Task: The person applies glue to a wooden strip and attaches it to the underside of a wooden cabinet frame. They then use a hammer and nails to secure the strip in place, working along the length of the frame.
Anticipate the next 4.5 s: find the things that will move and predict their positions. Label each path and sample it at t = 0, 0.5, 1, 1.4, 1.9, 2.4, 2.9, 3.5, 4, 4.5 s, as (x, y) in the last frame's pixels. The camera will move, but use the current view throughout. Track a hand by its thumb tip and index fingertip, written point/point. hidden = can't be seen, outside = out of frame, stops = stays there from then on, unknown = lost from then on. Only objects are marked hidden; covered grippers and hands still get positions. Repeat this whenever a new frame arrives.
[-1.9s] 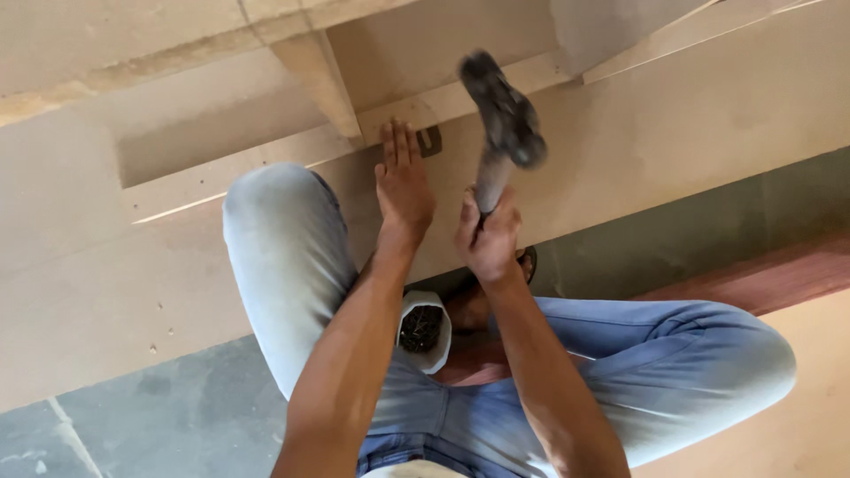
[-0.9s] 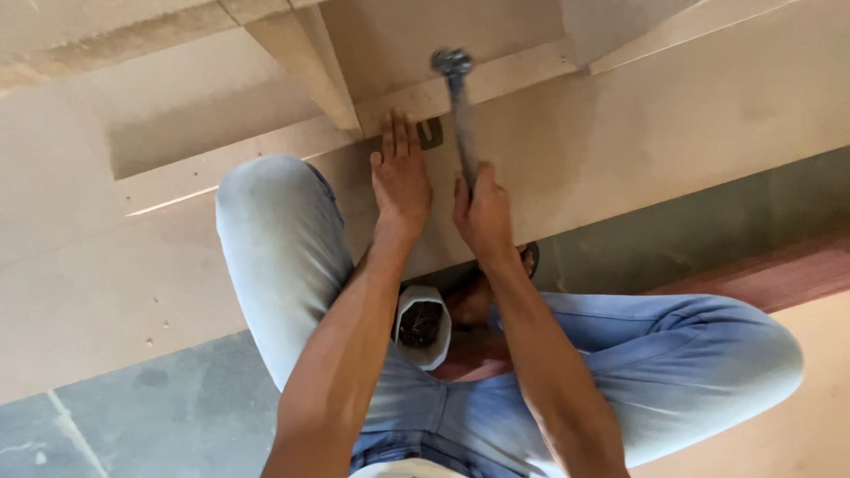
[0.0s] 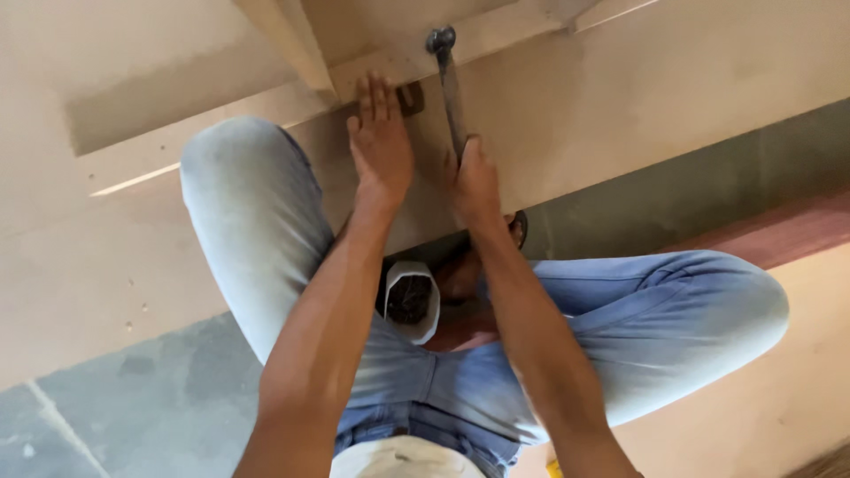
ball-peen hammer: (453, 106) (495, 162) (497, 157) (486, 153) (497, 149) (498, 169) (487, 165) (482, 157) (480, 145) (526, 138)
left hand: (400, 137)/(391, 88) (409, 122)/(400, 71) (401, 100)/(394, 63) (449, 76)/(459, 25) (516, 56)/(518, 5) (473, 85)/(462, 30) (387, 103)/(382, 60) (434, 149)/(420, 152) (435, 136)/(421, 143) (547, 140)/(544, 131)
right hand: (452, 159)/(464, 159) (481, 161)/(475, 174) (485, 156)/(478, 172) (485, 149)/(477, 166) (502, 144)/(490, 160) (499, 158)/(483, 170) (490, 156)/(477, 169) (482, 148)/(473, 169) (491, 147)/(485, 170) (539, 73)/(536, 76)

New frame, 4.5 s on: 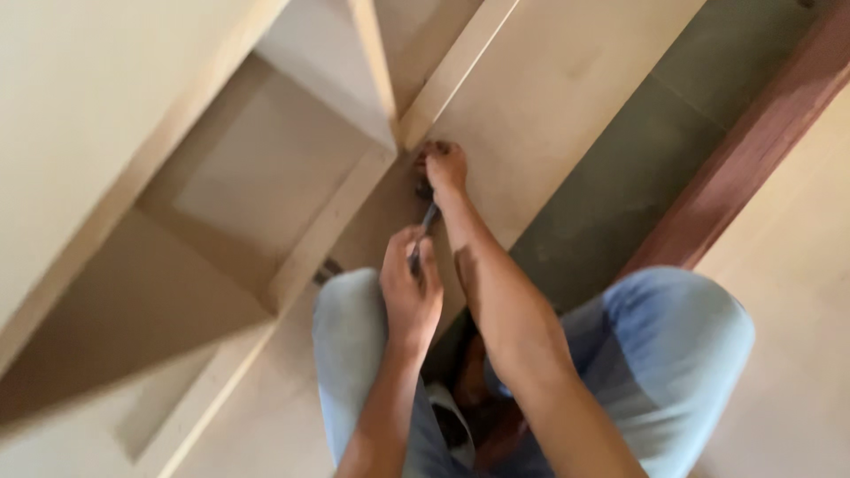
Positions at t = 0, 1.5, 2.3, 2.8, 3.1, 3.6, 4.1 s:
long pale wooden strip: (458, 66) (813, 219) hidden hidden hidden (826, 261) (826, 261)
long pale wooden strip: hidden hidden outside outside (641, 42) (843, 256) outside
left hand: (426, 241)/(422, 231) (513, 242)/(513, 233) (500, 168)/(482, 146) (503, 175)/(485, 152) (508, 169)/(489, 143) (511, 212)/(489, 185) (515, 219)/(497, 190)
right hand: (424, 141)/(425, 142) (785, 275)/(796, 252) (495, 30)/(496, 39) (477, 28)/(507, 31) (603, 110)/(620, 95) (802, 316)/(845, 294) (597, 244)/(609, 213)

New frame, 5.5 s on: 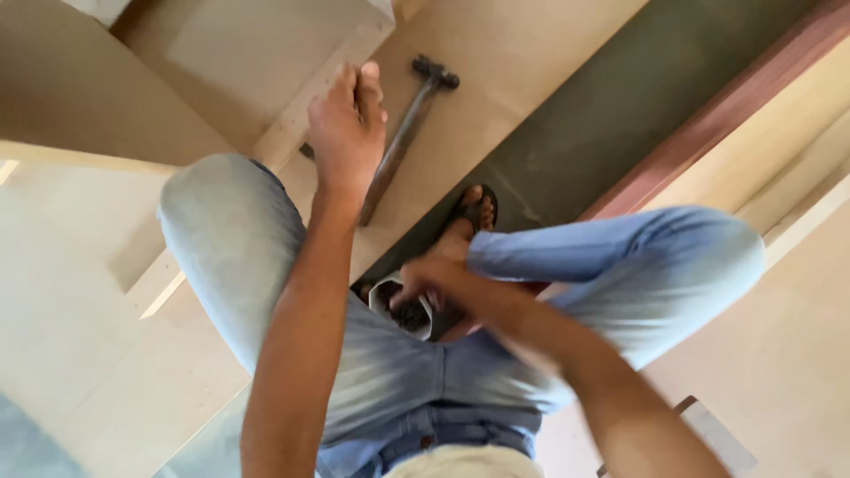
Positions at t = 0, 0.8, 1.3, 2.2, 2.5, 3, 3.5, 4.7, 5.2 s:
ball-peen hammer: (402, 139) (392, 107) (449, 80) (608, 148) stops
white plastic tub of nails: (402, 308) (552, 121) (592, 145) (657, 135) stops
dark slotted metal blade: (307, 151) (307, 151) (307, 151) (307, 151) (307, 151) (311, 246) (352, 267) hidden (374, 346)
left hand: (379, 60)/(377, 89) (366, 137)/(350, 118) (458, 93)/(444, 59) (476, 8)/(485, 3) (237, 157)/(250, 150) (35, 304)/outside (107, 371)/(54, 350) (775, 393)/(756, 411) (703, 374)/(698, 365)
right hand: (402, 291)/(414, 282) (604, 77)/(578, 68) (664, 86)/(656, 76) (609, 11)/outside (357, 148)/(356, 136) (329, 266)/(310, 246) (341, 275)/(336, 248) outside outside

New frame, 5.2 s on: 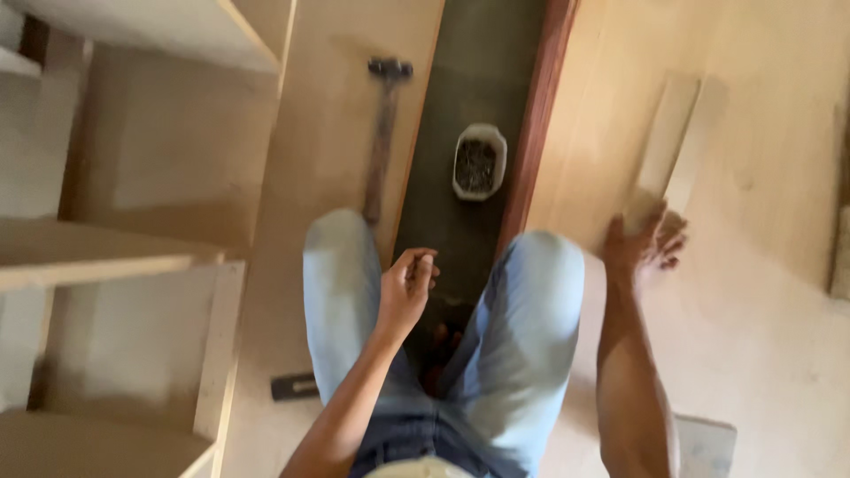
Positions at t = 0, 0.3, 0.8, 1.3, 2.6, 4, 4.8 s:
ball-peen hammer: (381, 139) (381, 139) (381, 139) (381, 139) (381, 139) (381, 139) (352, 108)
short pale wooden strip: hidden hidden hidden outside (271, 122) (245, 163) (248, 153)
left hand: (429, 255)/(435, 252) (367, 100)/(368, 99) outside outside (287, 158)/(255, 140) (237, 128)/(229, 113) (274, 103)/(279, 91)
right hand: (617, 217)/(673, 200) (522, 87)/(552, 66) (509, 67)/(541, 59) (535, 59)/(572, 50) (424, 132)/(423, 105) (288, 86)/(284, 85) (318, 99)/(318, 99)

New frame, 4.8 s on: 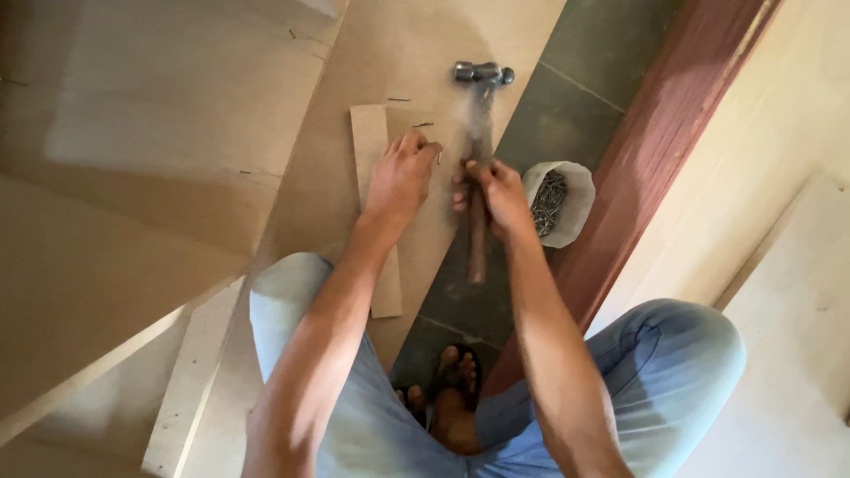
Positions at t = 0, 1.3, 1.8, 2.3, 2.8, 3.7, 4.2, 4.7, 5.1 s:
ball-peen hammer: (479, 166) (482, 162) (482, 170) (480, 173) (483, 175) (429, 187) (430, 173) (450, 166) (478, 178)
steel nail: hidden (398, 84) (375, 136) (369, 137) (374, 130) (367, 139) (367, 137) (376, 63) (376, 63)
left hand: (427, 163)/(439, 151) (392, 105)/(395, 91) (379, 138)/(376, 130) (376, 140)/(371, 136) (381, 133)/(377, 128) (376, 146)/(370, 134) (373, 144)/(370, 137) (388, 199)/(385, 172) (391, 194)/(388, 164)
right hand: (474, 167)/(467, 161) (476, 159)/(467, 163) (473, 163)/(466, 166) (470, 168)/(465, 170) (478, 166)/(469, 170) (439, 216)/(436, 163) (443, 213)/(444, 160) (435, 201)/(447, 177) (444, 204)/(457, 183)

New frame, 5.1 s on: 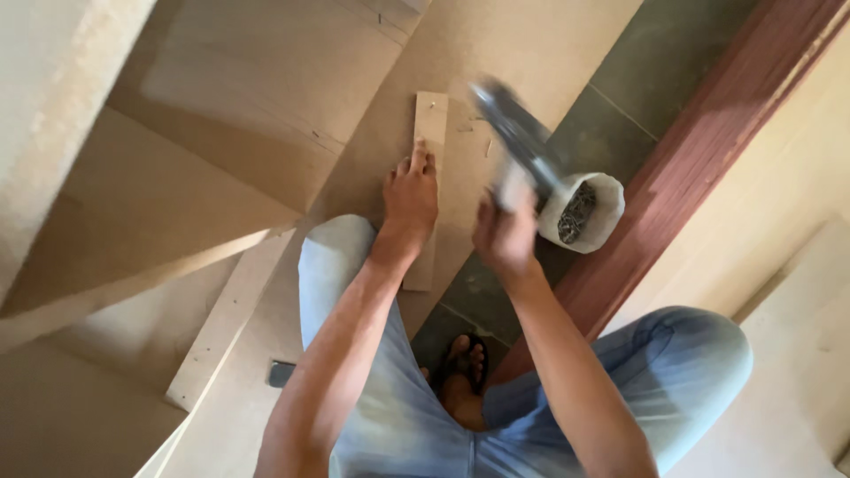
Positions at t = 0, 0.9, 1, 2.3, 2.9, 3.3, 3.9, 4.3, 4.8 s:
ball-peen hammer: (513, 179) (517, 112) (517, 112) (517, 112) (536, 122) (534, 125) (571, 125) (586, 210) (552, 240)
short pale wooden strip: (424, 193) (443, 139) (441, 141) (419, 141) (442, 121) (442, 121) (442, 121) (445, 131) (457, 150)
left hand: (424, 182)/(427, 155) (458, 210)/(416, 145) (456, 212)/(414, 149) (437, 221)/(396, 169) (479, 163)/(486, 154) (485, 166)/(484, 158) (424, 194)/(425, 183) (430, 218)/(420, 189) (448, 215)/(450, 207)
right hand: (479, 195)/(495, 179) (581, 216)/(582, 209) (565, 220)/(566, 207) (489, 167)/(507, 146) (514, 168)/(527, 154) (511, 163)/(522, 151) (537, 177)/(542, 178) (544, 252)/(556, 251) (525, 279)/(531, 278)

